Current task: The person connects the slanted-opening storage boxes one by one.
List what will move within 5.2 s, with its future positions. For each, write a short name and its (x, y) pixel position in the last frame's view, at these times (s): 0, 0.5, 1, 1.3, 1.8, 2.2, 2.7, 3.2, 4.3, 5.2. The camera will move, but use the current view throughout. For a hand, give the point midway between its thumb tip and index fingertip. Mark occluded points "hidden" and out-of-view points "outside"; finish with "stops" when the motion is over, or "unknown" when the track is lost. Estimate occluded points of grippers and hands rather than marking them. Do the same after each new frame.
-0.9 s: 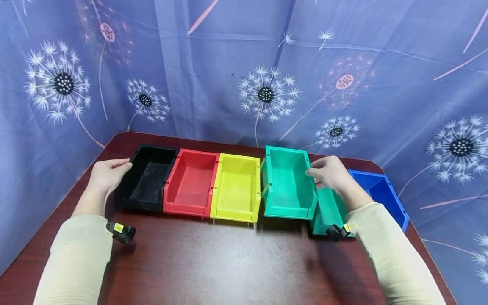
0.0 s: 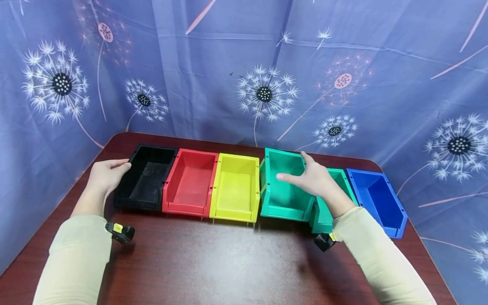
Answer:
left hand: (131, 160) (132, 160) (131, 160) (131, 160) (131, 159) (131, 158) (132, 159) (131, 160) (121, 160) (119, 160)
right hand: (294, 161) (282, 168) (272, 167) (271, 166) (268, 168) (267, 173) (267, 175) (290, 171) (341, 180) (343, 193)

